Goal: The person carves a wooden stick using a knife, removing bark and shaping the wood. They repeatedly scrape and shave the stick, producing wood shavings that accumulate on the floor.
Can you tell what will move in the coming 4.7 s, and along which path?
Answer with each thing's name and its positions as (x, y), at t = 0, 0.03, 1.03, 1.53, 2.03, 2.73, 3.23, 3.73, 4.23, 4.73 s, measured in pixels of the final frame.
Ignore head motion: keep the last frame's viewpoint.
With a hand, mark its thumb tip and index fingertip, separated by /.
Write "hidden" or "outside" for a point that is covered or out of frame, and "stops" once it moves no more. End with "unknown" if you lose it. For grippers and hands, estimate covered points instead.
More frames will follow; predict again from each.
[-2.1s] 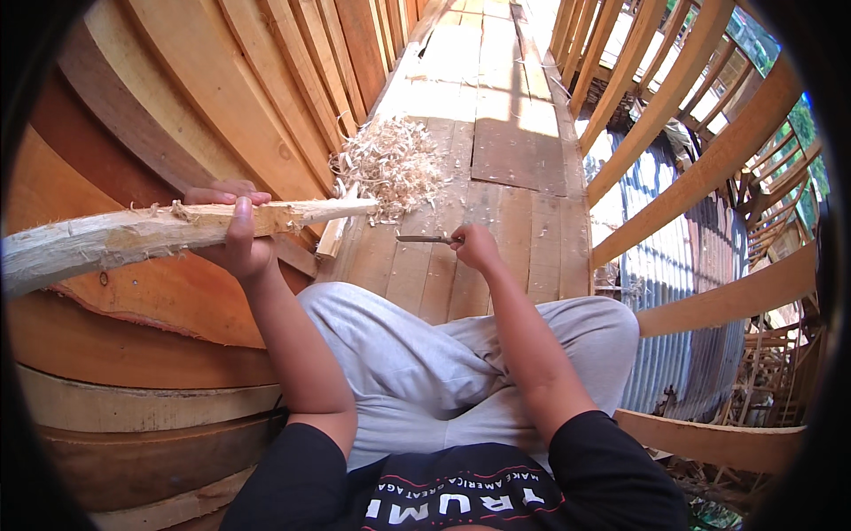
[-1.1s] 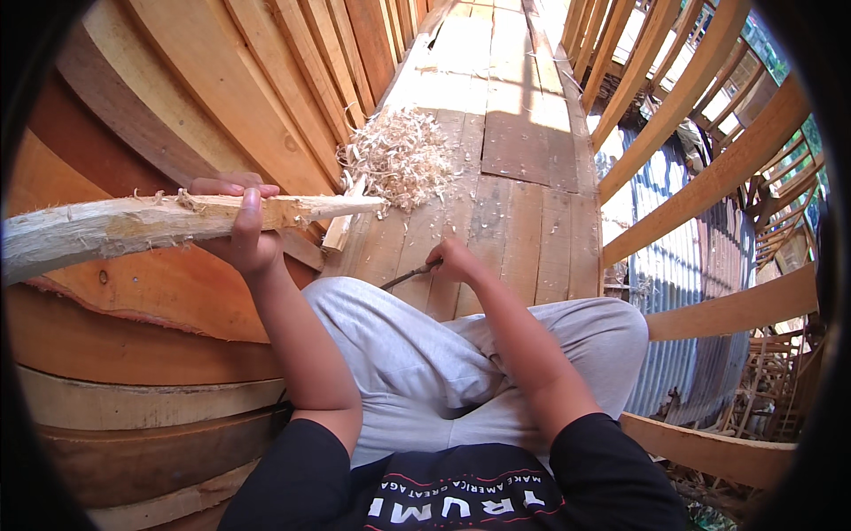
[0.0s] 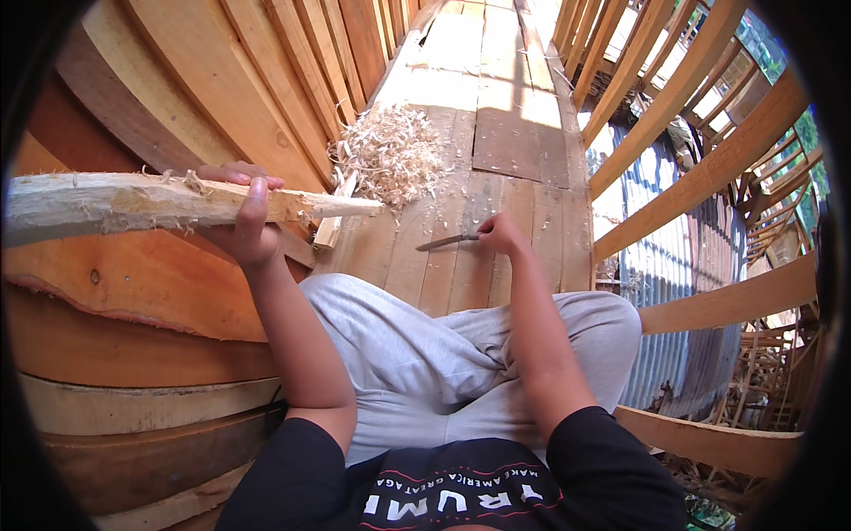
carved wooden stick: (206, 203) (208, 201) (207, 201) (206, 199) (210, 197) (219, 197) (229, 193) (252, 174) (297, 146) (312, 121)
knife: (459, 239) (467, 215) (448, 229) (430, 254) (470, 224) (493, 206) (462, 191) (445, 197) (472, 171) (431, 196)
left hand: (255, 184)/(237, 179) (256, 184)/(237, 178) (255, 184)/(238, 180) (254, 183)/(236, 176) (255, 182)/(237, 176) (266, 181)/(250, 175) (276, 179)/(258, 171) (308, 172)/(294, 165) (380, 165)/(339, 135) (374, 138)/(357, 124)
right hand: (481, 240)/(479, 232) (483, 235)/(482, 227) (473, 230)/(464, 219) (453, 245)/(447, 239) (492, 227)/(488, 217) (491, 228)/(499, 229) (458, 213)/(469, 218) (449, 209)/(452, 215) (477, 195)/(477, 205) (440, 220)/(438, 234)

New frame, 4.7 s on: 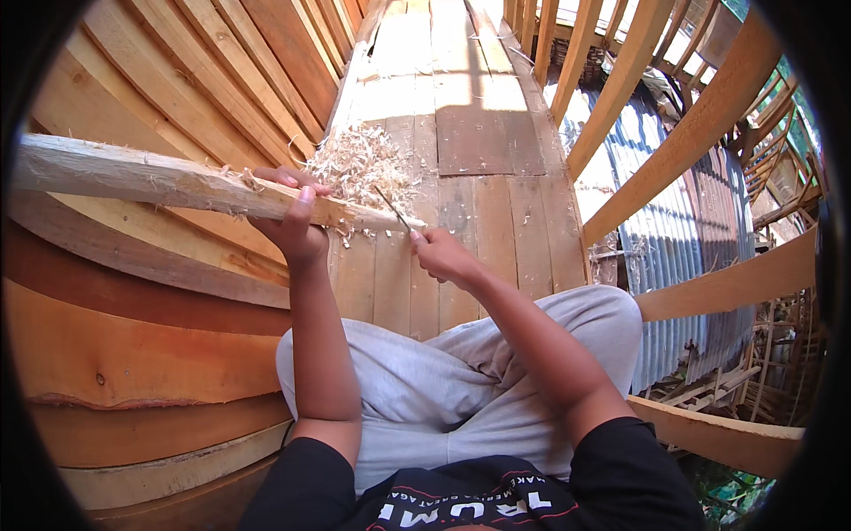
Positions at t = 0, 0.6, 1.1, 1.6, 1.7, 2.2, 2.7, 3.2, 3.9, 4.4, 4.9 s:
carved wooden stick: (242, 194) (263, 198) (249, 218) (257, 212) (252, 214) (253, 222) (255, 213) (254, 206) (258, 209) stops
knife: (400, 218) (402, 225) (376, 222) (382, 210) (379, 212) (368, 231) (389, 222) (414, 220) (404, 221) (414, 219) (389, 224)
left hand: (305, 193)/(288, 181) (294, 193)/(284, 173) (270, 202)/(266, 195) (281, 194)/(273, 190) (272, 195)/(267, 192) (275, 199)/(271, 198) (274, 194)/(272, 193) stops
right hand: (414, 242)/(416, 255) (410, 235)/(417, 254) (393, 235)/(404, 255) (394, 225)/(399, 247) (394, 227)/(398, 248) (387, 234)/(397, 253) (403, 233)/(411, 255) (420, 233)/(428, 253) (409, 227)/(414, 248) (417, 232)/(423, 252) (403, 229)/(409, 250)

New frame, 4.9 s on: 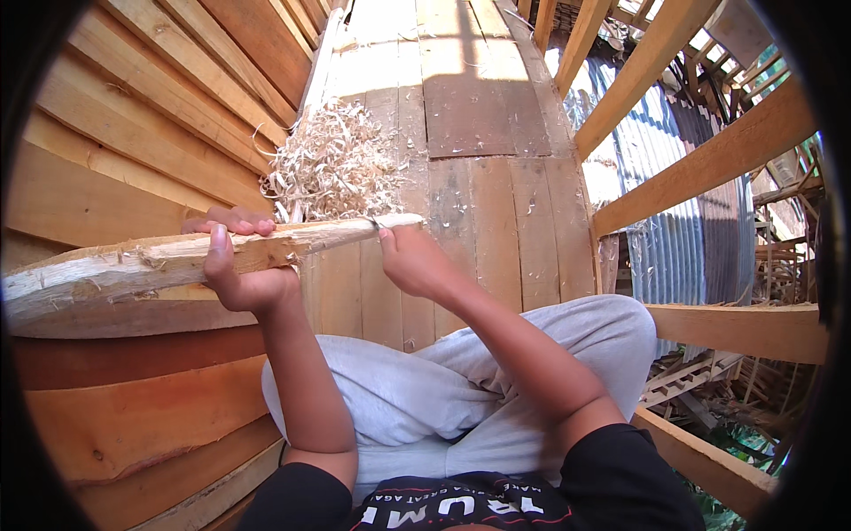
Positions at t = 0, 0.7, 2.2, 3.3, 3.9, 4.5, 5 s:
carved wooden stick: (205, 258) (201, 256) (198, 254) (212, 246) (212, 251) (229, 238) (233, 206)
knife: (374, 223) (365, 221) (389, 221) (420, 219) (373, 225) (385, 217) (373, 207)
left hand: (214, 231)/(213, 224) (222, 225)/(234, 226) (194, 230)/(211, 233) (197, 227)/(214, 228) (193, 229)/(211, 229) (190, 215)/(205, 219) (201, 199)/(202, 174)
right hand: (390, 229)/(399, 250) (388, 229)/(396, 244) (398, 235)/(408, 254) (418, 233)/(428, 250) (389, 240)/(399, 258) (390, 236)/(397, 253) (387, 229)/(393, 245)

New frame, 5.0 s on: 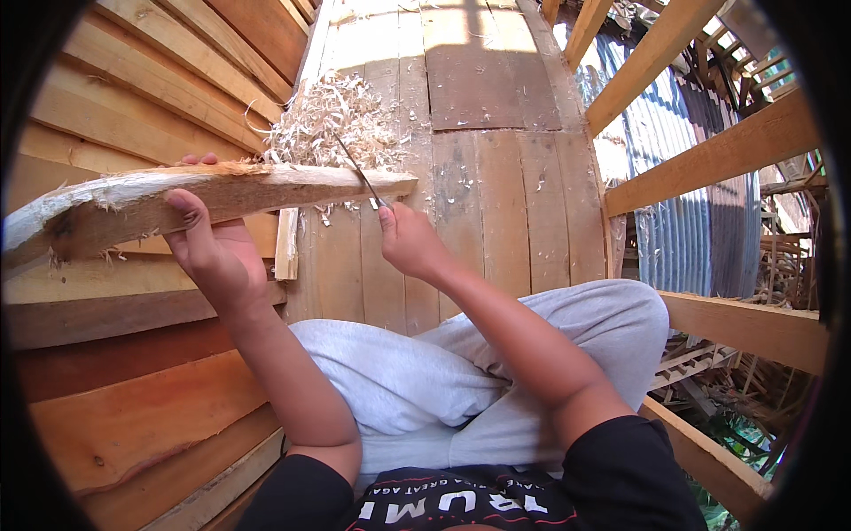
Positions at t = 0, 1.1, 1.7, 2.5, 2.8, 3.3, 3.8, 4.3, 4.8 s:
carved wooden stick: (213, 194) (198, 237) (197, 239) (192, 241) (196, 243) (185, 244) (183, 247) (176, 264) (165, 258)
knife: (368, 185) (336, 197) (398, 182) (377, 186) (348, 190) (394, 182) (393, 185) (346, 200) (334, 199)
left hand: (176, 191)/(180, 163) (181, 227)/(174, 213) (217, 234)/(204, 207) (209, 228)/(194, 205) (211, 235)/(196, 210) (205, 236)/(193, 211) (211, 243)/(198, 218) (220, 261)/(208, 234) (198, 240)/(188, 221)
right hand: (383, 208)/(391, 225) (362, 217)/(376, 229) (400, 202)/(407, 219) (384, 203)/(393, 218) (369, 208)/(380, 224) (404, 200)/(410, 215) (400, 201)/(407, 217) (369, 207)/(387, 229) (361, 216)/(377, 230)

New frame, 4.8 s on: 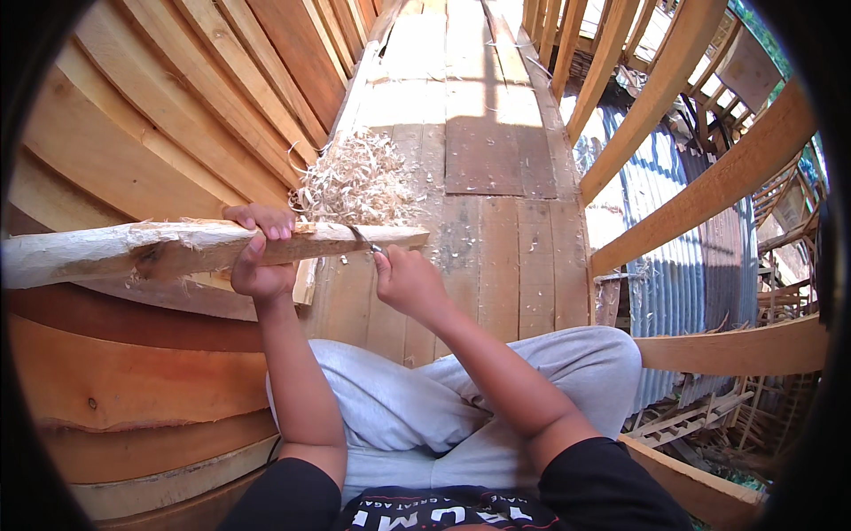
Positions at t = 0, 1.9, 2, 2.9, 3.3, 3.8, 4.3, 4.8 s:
carved wooden stick: (223, 247) (201, 269) (199, 276) (232, 305) (243, 304) (244, 298) (222, 293) (235, 290)
knife: (360, 238) (360, 241) (364, 243) (362, 243) (379, 247) (415, 242) (330, 252) (363, 246)
left hand: (257, 240)/(248, 224) (185, 276)/(191, 218) (168, 286)/(190, 221) (199, 372)/(261, 276) (200, 369)/(263, 272) (196, 364)/(264, 269) (165, 348)/(218, 271) (172, 357)/(228, 272)
right hand: (381, 255)/(393, 270) (395, 243)/(399, 271) (399, 242)/(400, 271) (402, 249)/(401, 269) (404, 243)/(402, 269) (430, 250)/(431, 265) (381, 249)/(384, 279) (397, 247)/(398, 277)

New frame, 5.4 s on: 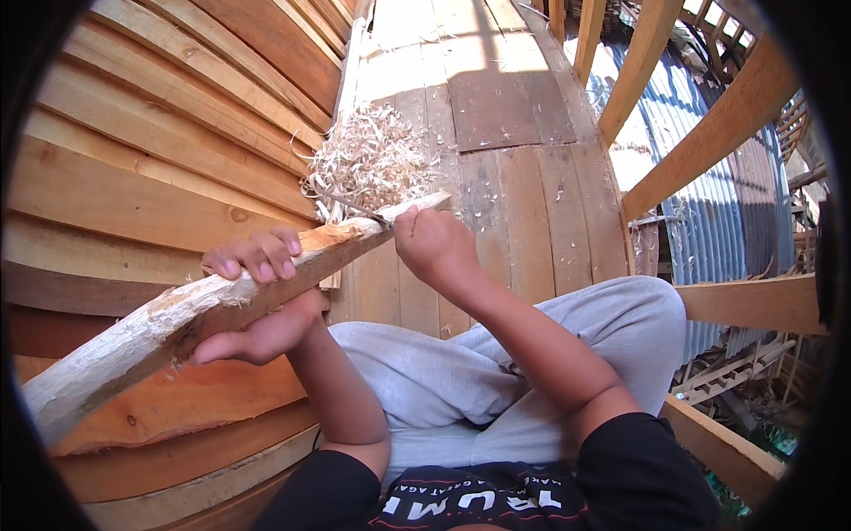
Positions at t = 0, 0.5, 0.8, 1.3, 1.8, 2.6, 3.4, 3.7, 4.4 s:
knife: (375, 218) (389, 218) (386, 221) (425, 212) (378, 231) (395, 218) (397, 211) (414, 203) (410, 208)
left hand: (193, 373)/(230, 273) (198, 379)/(234, 279) (194, 377)/(230, 288) (188, 364)/(225, 288) (191, 376)/(227, 304) (174, 352)/(205, 274) (171, 345)/(201, 271) (175, 353)/(205, 274) (178, 356)/(208, 284)
right hand: (407, 212)/(418, 244) (415, 210)/(418, 236) (412, 212)/(420, 236) (444, 208)/(449, 231) (406, 221)/(416, 242) (421, 212)/(428, 237) (407, 221)/(422, 238) (424, 213)/(436, 231) (420, 213)/(437, 236)

